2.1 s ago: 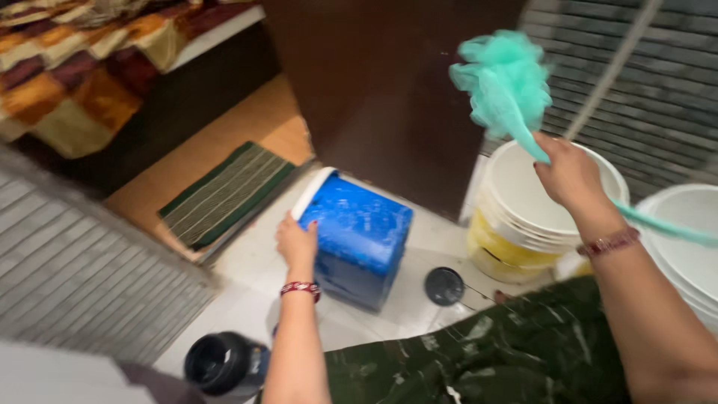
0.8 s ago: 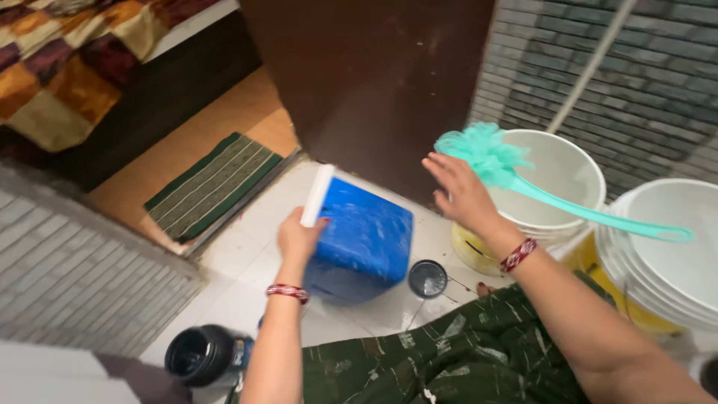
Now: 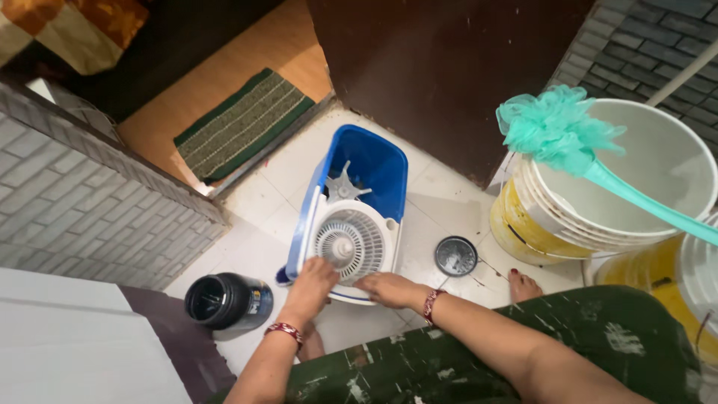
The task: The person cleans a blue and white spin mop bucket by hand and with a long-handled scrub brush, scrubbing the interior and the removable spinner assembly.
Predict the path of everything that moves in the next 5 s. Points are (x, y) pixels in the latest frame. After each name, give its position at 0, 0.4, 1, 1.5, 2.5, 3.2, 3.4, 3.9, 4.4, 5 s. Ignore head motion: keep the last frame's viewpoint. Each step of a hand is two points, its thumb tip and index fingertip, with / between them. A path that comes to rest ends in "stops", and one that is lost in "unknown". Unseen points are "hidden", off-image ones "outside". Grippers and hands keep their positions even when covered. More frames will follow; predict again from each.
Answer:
blue and white spin mop bucket: (352, 211) (356, 223) (357, 238) (355, 228) (339, 210) (338, 207) (337, 208) (326, 185) stops
red and white toothbrush: hidden hidden hidden hidden hidden hidden (379, 162) (467, 198) (462, 202) (462, 202)
left hand: (333, 295)/(336, 277) (314, 263)/(306, 245) (297, 255)/(300, 237) (288, 238)/(290, 226) (281, 212)/(285, 204) (280, 208)/(283, 198) (281, 204)/(281, 192) (305, 189)/(294, 168) (334, 222)/(348, 205) (200, 277)/(170, 267)
right hand: (371, 298)/(354, 284) (385, 299)/(363, 295) (457, 236)/(455, 230) (421, 254)/(402, 239) (379, 190)/(379, 188) (373, 177)/(375, 173) (373, 162)/(373, 158) (459, 176)/(463, 174) (468, 248)/(473, 237) (334, 218)/(330, 198)

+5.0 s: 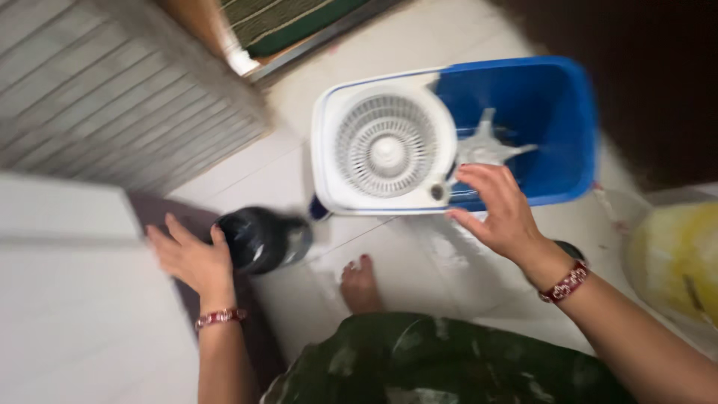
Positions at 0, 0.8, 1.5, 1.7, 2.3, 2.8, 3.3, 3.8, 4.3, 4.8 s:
blue and white spin mop bucket: (451, 137) (457, 112) stops
black plastic jar: (260, 239) (386, 213) (432, 218) (431, 217) (425, 216) (376, 214) (380, 217) (337, 239) (329, 238) (329, 238)
round black jar lid: (570, 251) (570, 251) (570, 251) (570, 251) (570, 251) (570, 251) (570, 251) (570, 251) (570, 251) (541, 284)
left hand: (232, 219)/(192, 201) (364, 209)/(367, 188) (467, 243)/(472, 215) (465, 245)/(470, 216) (453, 232)/(456, 204) (347, 201)/(347, 182) (403, 241)/(375, 176) (344, 248)/(300, 192) (522, 262)/(519, 230) (518, 277)/(511, 264)
right hand: (457, 208)/(463, 176) (414, 244)/(398, 239) (419, 248)/(419, 246) (421, 258)/(422, 256) (429, 251)/(434, 249) (589, 120)/(582, 110) (541, 144)/(557, 138) outside outside outside

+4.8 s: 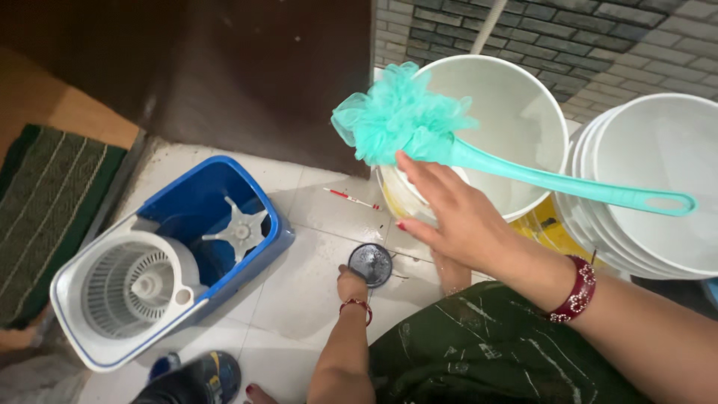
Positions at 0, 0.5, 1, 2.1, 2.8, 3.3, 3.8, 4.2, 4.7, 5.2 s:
black plastic jar: (191, 384) (191, 384) (191, 384) (191, 384) (191, 384) (191, 384) (191, 384) (191, 384) (191, 384) outside
round black jar lid: (370, 265) (335, 219) (366, 214) (384, 242) stops
light blue plastic mug: hidden outside outside outside (338, 328) outside (279, 313) (312, 244) (273, 240) (315, 198)
left hand: (356, 274)/(347, 270) (310, 231)/(300, 219) (348, 231)/(338, 224) (348, 266)/(340, 253) (204, 322)/(178, 314) (228, 343)/(219, 319) (183, 327)/(171, 320) (168, 338)/(158, 331) (231, 337)/(227, 338) (180, 377)/(167, 360)
right hand: (405, 226)/(403, 152) (449, 187)/(455, 129) outside outside (406, 276)/(376, 281) (314, 327)/(294, 339) (280, 260)/(274, 255) (329, 220)/(325, 214) (295, 223)/(293, 222) (328, 204)/(330, 198)

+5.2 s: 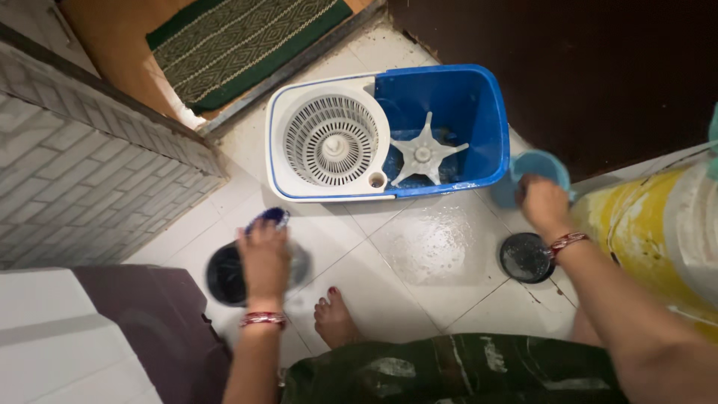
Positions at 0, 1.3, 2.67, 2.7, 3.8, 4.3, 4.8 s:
blue and white spin mop bucket: (387, 135) (404, 148) (431, 118) (399, 124) (494, 168) (466, 130) (447, 162)
black plastic jar: (247, 272) outside stops
light blue plastic mug: (536, 180) outside stops
left hand: (287, 249)/(286, 225) (240, 233)/(211, 225) (278, 209)/(239, 203) (246, 214)/(210, 210) (326, 229)/(284, 214) (335, 221)/(312, 218) (336, 231)/(325, 230)
right hand: (517, 191)/(523, 186) (634, 181)/(637, 152) (664, 135)/(665, 123) (633, 146)/(632, 134) outside/(715, 132) outside outside

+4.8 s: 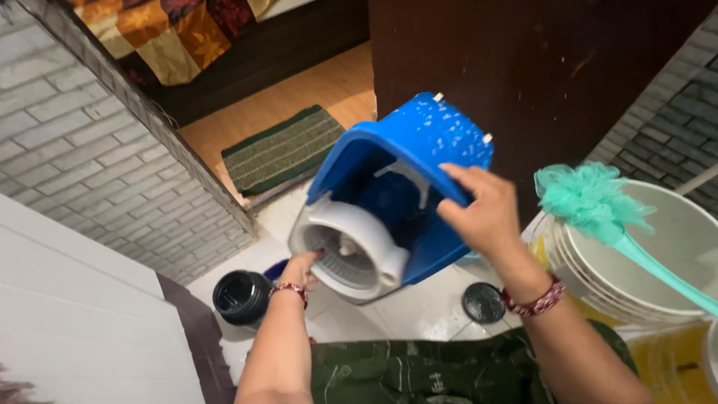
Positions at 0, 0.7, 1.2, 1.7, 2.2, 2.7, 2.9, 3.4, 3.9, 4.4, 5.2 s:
blue and white spin mop bucket: (387, 200) (406, 226) (392, 232) (419, 165) (461, 177) (351, 191) (401, 178) (353, 206) (375, 212) (355, 223) (342, 189)
left hand: (326, 253)/(320, 259) (372, 203)/(359, 183) (347, 206)/(337, 198) (323, 220)/(300, 229) (356, 234)/(351, 228) (251, 203)/(233, 192) (307, 192)/(288, 178) (277, 208)/(255, 196) (322, 205)/(307, 197) (327, 205)/(312, 193) (341, 208)/(338, 190)
right hand: (449, 202)/(447, 168) (456, 194)/(456, 171) (431, 201)/(428, 181) (489, 166)/(501, 143) (562, 171)/(571, 151) (467, 233)/(465, 219) (489, 224)/(492, 212) (451, 260)/(448, 244) (449, 273)/(449, 267) (417, 294)/(423, 282) (373, 248)/(371, 239)

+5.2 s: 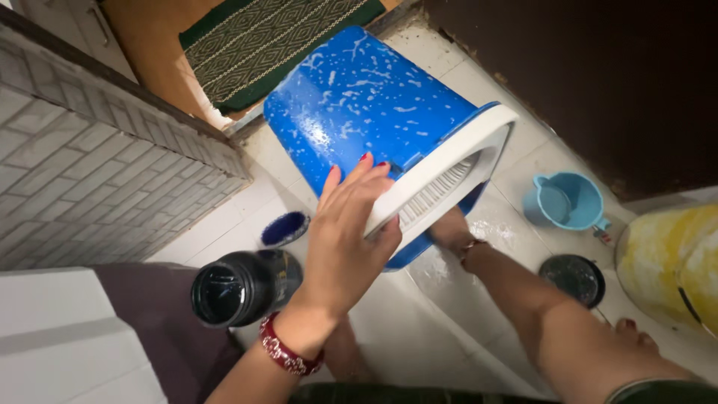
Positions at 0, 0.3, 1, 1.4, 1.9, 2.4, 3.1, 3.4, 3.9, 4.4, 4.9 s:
blue and white spin mop bucket: (381, 140) (361, 128) (371, 143) (382, 129) (393, 136) (381, 147) (446, 244) (452, 287) (441, 209) (450, 242) (449, 246)
black plastic jar: (245, 287) (245, 287) (245, 287) (225, 286) stops
blue-bristled hand scrub brush: (285, 229) (285, 229) (285, 229) (285, 229) (309, 221) (298, 232) outside outside outside outside outside
left hand: (391, 220)/(387, 186) (365, 198)/(357, 162) (250, 136)/(229, 124) (292, 262)/(289, 257) (309, 235)/(303, 209) (318, 244)/(290, 221) (463, 332)/(411, 242) (563, 357)/(490, 281) (410, 272)/(386, 260) (357, 244)/(324, 252) (355, 211)/(323, 199)
right hand: (419, 214)/(415, 198) (392, 250)/(389, 224) (442, 251)/(419, 236) (426, 225)/(409, 224) (431, 244)/(411, 233) (428, 254)/(410, 241) (490, 344)/(468, 327) (618, 390)/(579, 294) outside/(650, 293) outside/(675, 271) outside/(685, 303)

